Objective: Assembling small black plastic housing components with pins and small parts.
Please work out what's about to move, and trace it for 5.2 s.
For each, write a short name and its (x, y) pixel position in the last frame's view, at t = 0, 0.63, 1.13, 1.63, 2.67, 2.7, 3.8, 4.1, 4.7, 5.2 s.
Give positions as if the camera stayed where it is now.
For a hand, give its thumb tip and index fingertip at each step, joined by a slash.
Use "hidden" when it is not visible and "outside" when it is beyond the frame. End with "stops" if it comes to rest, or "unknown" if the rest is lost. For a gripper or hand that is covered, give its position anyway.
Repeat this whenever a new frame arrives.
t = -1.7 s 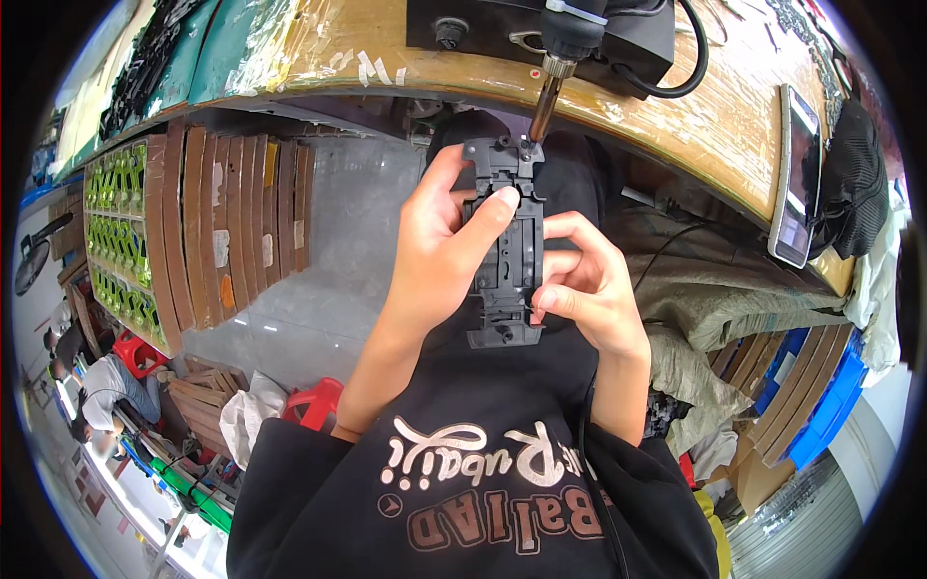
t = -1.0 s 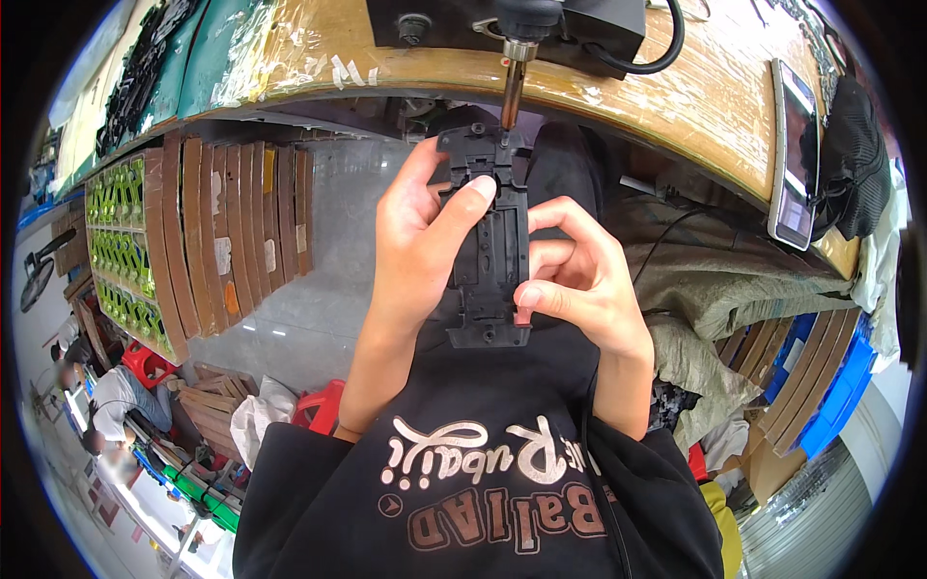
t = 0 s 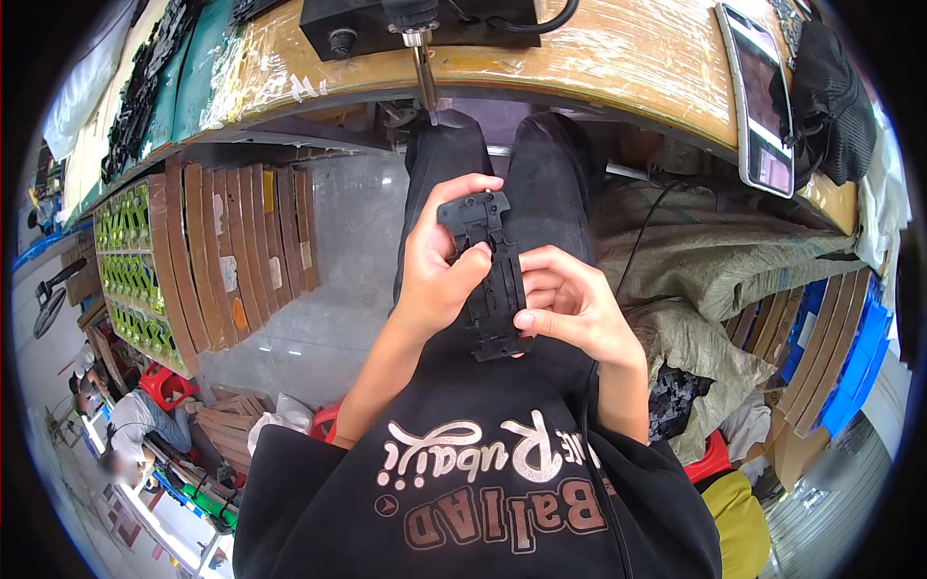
black plastic toy car chassis: (490, 275) (779, 297) hidden hidden hidden hidden hidden hidden hidden hidden
black plastic toy car chassis: hidden hidden hidden hidden hidden hidden (249, 91) (469, 283) (481, 295) (467, 307)
small silver pin piece: hidden hidden hidden hidden hidden hidden (737, 225) (617, 235) (605, 251) (586, 277)
left hand: (485, 250)/(489, 184) (511, 259)/(518, 239) (538, 253)/(546, 248) (528, 233)/(534, 231) (223, 22)/(203, 19) (222, 0)/(196, 3) (223, 194)/(196, 143) (432, 339)/(380, 285) (435, 342)/(386, 301) (419, 346)/(376, 304)
right hand: (518, 319)/(510, 275) (764, 301)/(770, 304) (743, 240)/(752, 237) (757, 272)/(767, 272) (781, 16)/(778, 16) (778, 14)/(775, 15) (722, 230)/(764, 226) (602, 257)/(644, 225) (600, 264)/(637, 249) (585, 285)/(620, 279)

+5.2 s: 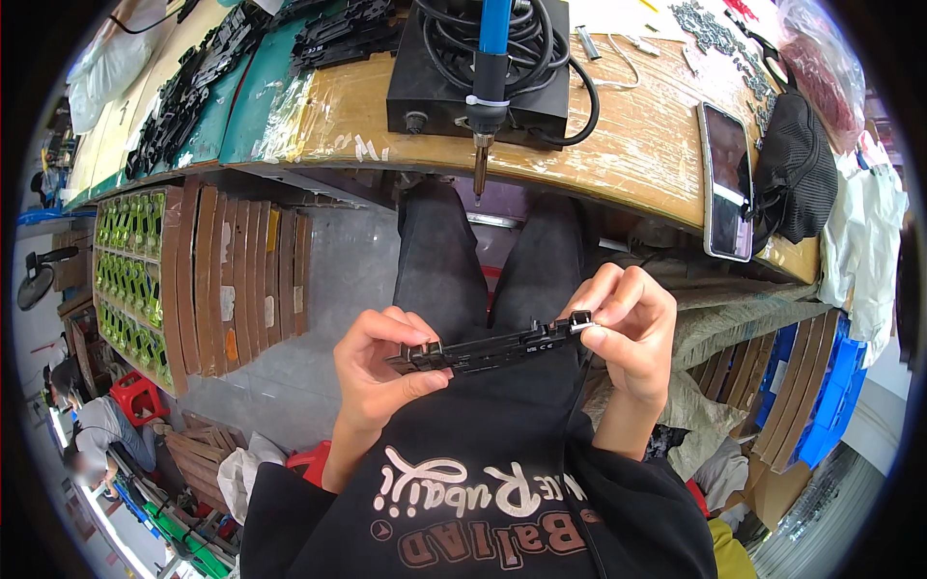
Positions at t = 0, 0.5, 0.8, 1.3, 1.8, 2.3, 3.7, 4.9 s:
black plastic toy car chassis: (492, 347) (489, 345) (505, 373) (472, 380) (483, 296) (480, 287) (483, 276) (477, 283)
small silver pin piece: (582, 327) (575, 323) (587, 321) (532, 315) (482, 209) hidden hidden hidden
left hand: (447, 379)/(417, 342) (444, 375)/(411, 336) (372, 323)/(456, 281) (487, 344)/(524, 331) (482, 247)/(478, 232) (478, 238)/(473, 221) (475, 232)/(471, 213) unknown
right hand: (582, 333)/(607, 328) (573, 334)/(600, 328) (582, 322)/(616, 301) (537, 324)/(554, 284) (510, 335)/(506, 308) (508, 325)/(507, 301) (509, 314)/(507, 287) (502, 323)/(501, 297)

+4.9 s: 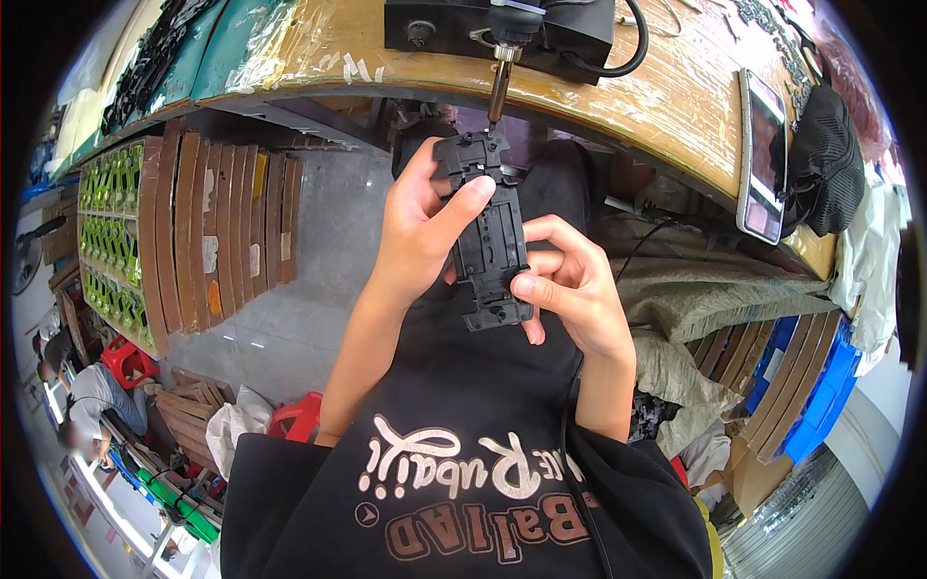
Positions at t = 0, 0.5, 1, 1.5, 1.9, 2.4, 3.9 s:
black plastic toy car chassis: (485, 232) (622, 324) (771, 310) hidden hidden hidden hidden
black plastic toy car chassis: hidden hidden hidden hidden hidden outside (493, 288)
large green woven sack: (695, 282) (695, 282) (695, 282) (684, 280) (676, 281) (753, 301) (753, 301)
right hand: (513, 281)/(512, 250) (641, 333)/(651, 319) (752, 299)/(753, 301) (677, 294)/(680, 290) (699, 304)/(702, 302) (802, 309)/(815, 307) (724, 201)/(739, 174)

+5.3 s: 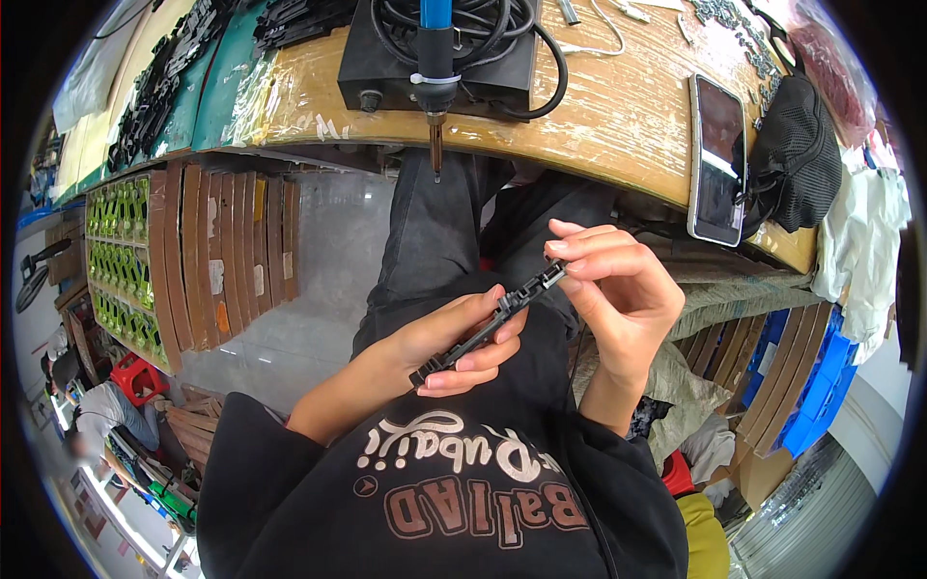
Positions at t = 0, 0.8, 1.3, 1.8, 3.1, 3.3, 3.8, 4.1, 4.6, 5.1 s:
black plastic toy car chassis: (488, 326) (489, 326) (489, 334) (455, 320) (439, 258) (438, 255) (440, 256) (441, 259) (441, 261) (487, 292)
left hand: (492, 277)/(495, 338) (496, 279)/(495, 336) (496, 291)/(494, 343) (474, 280)/(490, 253) (448, 224)/(438, 196) (449, 219)/(439, 191) (448, 219)/(438, 190) (451, 226)/(441, 198) (453, 232)/(443, 201) (498, 271)/(492, 217)
right hand: (561, 276)/(574, 267) (564, 280)/(573, 262) (560, 291)/(569, 271) (509, 256)/(514, 232) (465, 288)/(469, 260) (464, 282)/(469, 254) (466, 284)/(472, 252) (468, 287)/(474, 257) (469, 296)/(475, 260) (504, 331)/(509, 302)

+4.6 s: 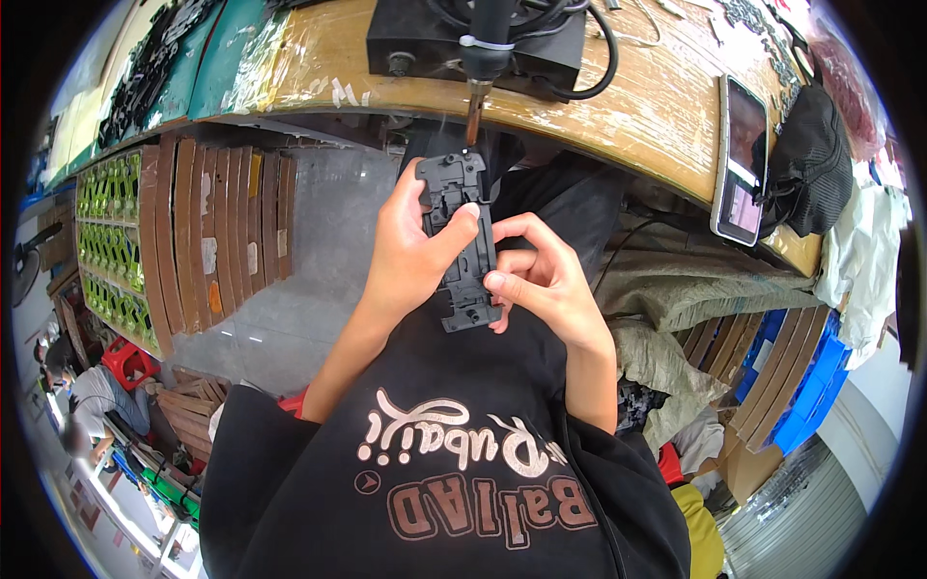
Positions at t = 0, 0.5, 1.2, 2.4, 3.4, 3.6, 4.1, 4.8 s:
black plastic toy car chassis: (461, 243) (504, 277) (781, 371) hidden hidden hidden hidden hidden
black plastic toy car chassis: hidden hidden hidden hidden hidden hidden outside (213, 23)
large green woven sack: (681, 282) (681, 282) (681, 282) (703, 300) (701, 290) stops
left hand: (475, 212)/(465, 179) (516, 255)/(512, 198) (520, 244)/(520, 229) (571, 275)/(570, 274) (326, 134)/(338, 103) (265, 40)/(261, 17) outside (142, 25)/(157, 4)
right hand: (490, 281)/(495, 243) (520, 318)/(526, 287) (767, 358)/(771, 362) (683, 369)/(704, 366) (785, 99)/(781, 84) (767, 88)/(763, 83) (784, 90)/(772, 78) (780, 92)/(784, 84)

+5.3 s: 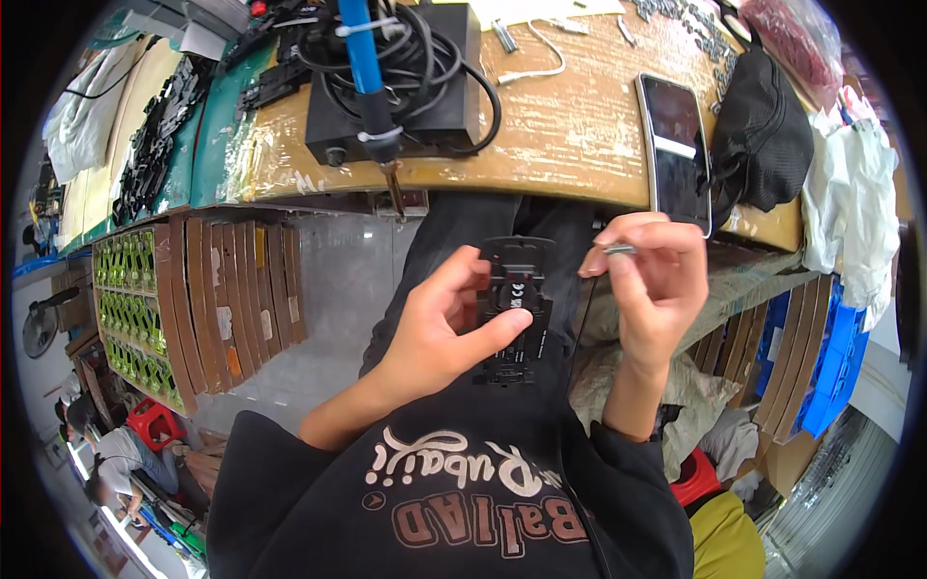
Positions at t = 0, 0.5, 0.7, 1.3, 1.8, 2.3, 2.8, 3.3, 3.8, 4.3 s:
black plastic toy car chassis: (511, 311) (532, 319) (530, 320) (521, 325) (517, 331) (475, 362) (439, 314) (425, 297) stops
small silver pin piece: (620, 249) (609, 291) (576, 285) (555, 297) (550, 302) (532, 327) (441, 243) (419, 216) (422, 216) (426, 213)
left hand: (525, 321)/(513, 280) (541, 333)/(532, 307) (543, 334)/(534, 309) (537, 338)/(531, 310) (524, 345)/(527, 319) (506, 322)/(523, 327) (437, 275)/(438, 263) (416, 251)/(417, 236) stops
right hand: (609, 262)/(635, 237) (606, 298)/(611, 282) (581, 296)/(586, 277) (571, 296)/(572, 287) (563, 306)/(566, 290) (541, 329)/(537, 314) (468, 312)/(466, 283) (450, 305)/(452, 294) stops

